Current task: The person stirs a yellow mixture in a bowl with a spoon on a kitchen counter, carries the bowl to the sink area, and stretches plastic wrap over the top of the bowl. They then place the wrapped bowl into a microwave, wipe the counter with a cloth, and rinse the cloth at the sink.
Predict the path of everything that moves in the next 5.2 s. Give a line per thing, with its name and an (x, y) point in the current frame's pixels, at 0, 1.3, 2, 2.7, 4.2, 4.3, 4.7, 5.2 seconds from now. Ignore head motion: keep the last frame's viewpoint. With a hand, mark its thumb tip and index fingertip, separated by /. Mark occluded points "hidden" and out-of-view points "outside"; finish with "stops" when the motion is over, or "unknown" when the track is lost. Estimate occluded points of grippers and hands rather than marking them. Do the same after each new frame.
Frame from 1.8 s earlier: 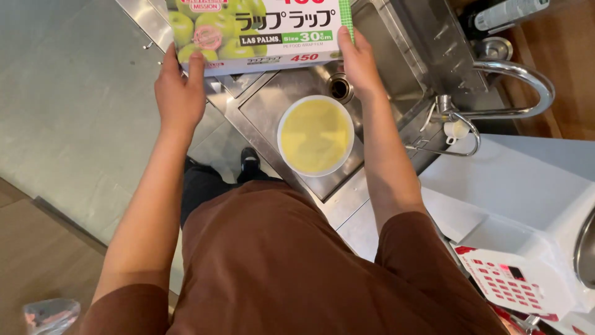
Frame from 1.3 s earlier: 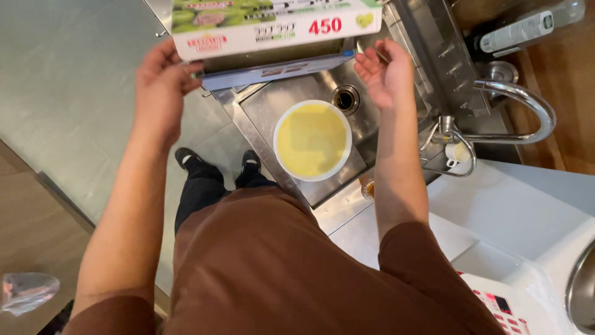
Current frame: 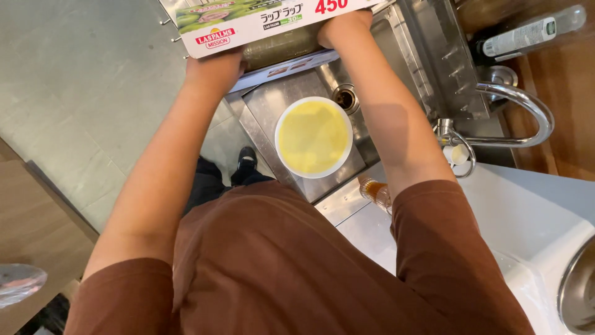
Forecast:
plastic wrap box with green apple print: (274, 37) (284, 34) (285, 30) (283, 31) (264, 130) stops
clear plastic wrap sheet: hidden hidden hidden hidden (355, 116) (360, 137) (321, 164) (306, 145)
left hand: (240, 62)/(238, 34) (253, 55)/(250, 30) (248, 40)/(244, 28) (238, 37)/(241, 23) (254, 95)/(261, 94) (280, 136)/(283, 135) (305, 235)/(318, 225) (296, 223)/(307, 215)
right hand: (325, 34)/(328, 18) (328, 29)/(322, 9) (330, 10)/outside (343, 27)/(336, 17) unknown

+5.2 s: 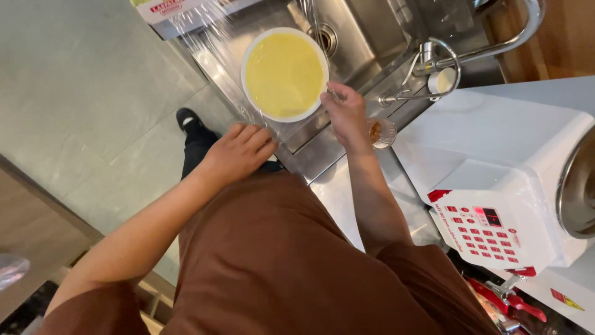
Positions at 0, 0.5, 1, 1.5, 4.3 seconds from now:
clear plastic wrap sheet: (265, 67) (262, 68) (263, 63) (266, 63) (425, 67)
left hand: (262, 153)/(273, 142) (267, 146)/(274, 136) (261, 144)/(270, 132) (264, 138)/(272, 127) (357, 195)/(390, 183)
right hand: (322, 94)/(331, 82) (321, 91)/(319, 95) (318, 90)/(316, 92) (321, 85)/(319, 86) outside

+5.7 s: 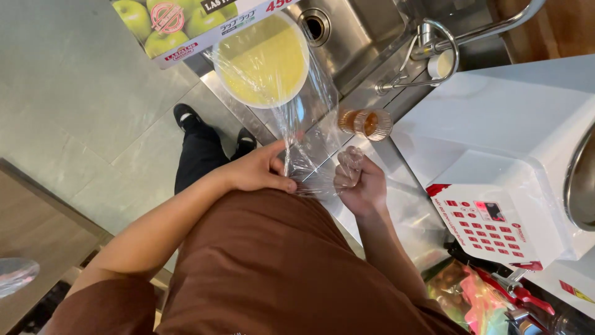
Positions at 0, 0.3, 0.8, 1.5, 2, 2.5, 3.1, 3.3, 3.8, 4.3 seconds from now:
clear plastic wrap sheet: (288, 107) (284, 93) (282, 88) (282, 87) (277, 86) (278, 81) (277, 79) (276, 80) (265, 77) (263, 78)
left hand: (291, 188)/(302, 135) (281, 147)/(285, 121) (288, 127)/(304, 117) (289, 134)/(291, 138) (264, 136)/(269, 136) (262, 108)/(269, 108) (261, 106)/(262, 107) (250, 109)/(254, 112) (230, 112)/(232, 112) (236, 114)/(240, 113)
right hand: (356, 155)/(359, 156) (362, 142)/(330, 147) (360, 153)/(317, 151) (346, 147)/(331, 138) (336, 145)/(330, 131) (339, 145)/(326, 139) (337, 144)/(327, 138) (332, 140)/(325, 134) (316, 120)/(311, 118) (302, 104)/(293, 105)

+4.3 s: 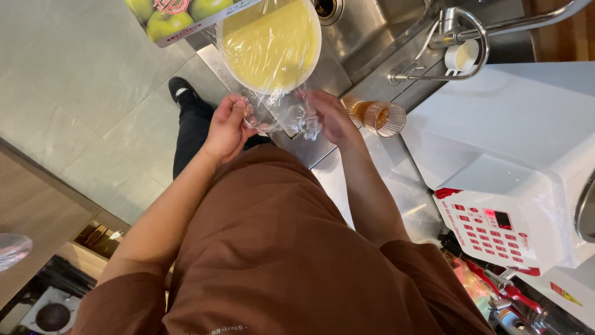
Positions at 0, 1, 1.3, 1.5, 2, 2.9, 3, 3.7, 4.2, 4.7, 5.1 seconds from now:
clear plastic wrap sheet: (272, 65) (270, 56) (271, 56) (270, 56) (270, 54) (268, 49) (270, 48) (267, 49) (268, 49) (270, 48) (274, 47)
left hand: (242, 103)/(246, 102) (230, 91)/(228, 86) (231, 86)/(230, 82) (241, 91)/(232, 83) (237, 87)/(229, 80) (229, 61)/(218, 50) (221, 59)/(220, 56) (200, 43)/(200, 41) (210, 46)/(219, 46) (234, 61)/(225, 34) (220, 40)/(224, 35)
right hand: (313, 95)/(302, 96) (318, 74)/(320, 69) (319, 70)/(320, 65) (317, 70)/(315, 68) (306, 107)/(320, 87) (309, 75)/(316, 67) (310, 69)/(317, 59) (322, 62)/(320, 64) (330, 50)/(320, 41) (318, 59)/(319, 37) (325, 49)/(322, 34)

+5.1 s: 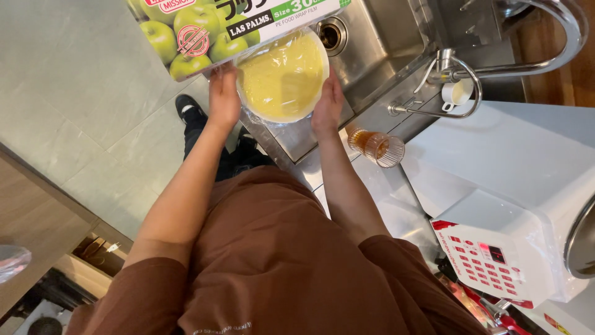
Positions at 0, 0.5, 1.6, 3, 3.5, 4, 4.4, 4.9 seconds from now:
plastic wrap box with green apple print: (231, 28) (231, 28) (231, 28) (231, 28) (233, 26) (236, 23) (238, 21) (248, 19)
white bowl of yellow mixture: (282, 74) (282, 74) (289, 86) (297, 89) (299, 92) (300, 90) (301, 89) (305, 87)
clear plastic wrap sheet: (282, 75) (283, 76) (289, 86) (296, 89) (296, 89) (297, 86) (298, 86) (302, 84)
left hand: (231, 69)/(235, 63) (230, 68)/(232, 58) (231, 75)/(241, 66) (235, 78)/(262, 75) (237, 82)/(262, 77) (236, 79)/(262, 75) stops
right hand: (329, 78)/(327, 64) (332, 79)/(328, 67) (340, 96)/(340, 81) (381, 53)/(370, 44) unknown

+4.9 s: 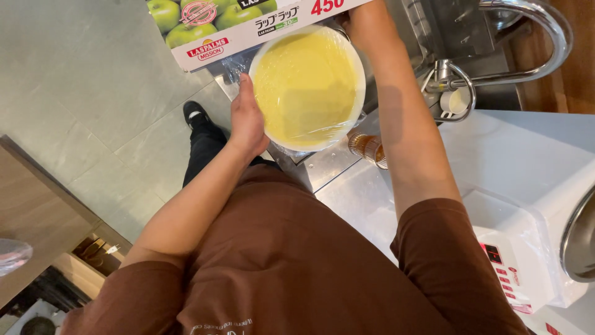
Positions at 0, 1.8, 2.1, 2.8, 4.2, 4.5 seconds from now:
plastic wrap box with green apple print: (256, 26) hidden (246, 39) (250, 37) (236, 49) (236, 49)
white bowl of yellow mixture: (307, 88) (303, 99) (300, 100) (297, 99) (314, 119) (313, 127)
clear plastic wrap sheet: (304, 87) (299, 96) (296, 97) (293, 97) (309, 115) (310, 124)
left hand: (244, 77)/(269, 74) (245, 89)/(268, 88) (244, 89)/(269, 90) (244, 89)/(266, 89) (254, 101)/(278, 101) (252, 104)/(279, 105)

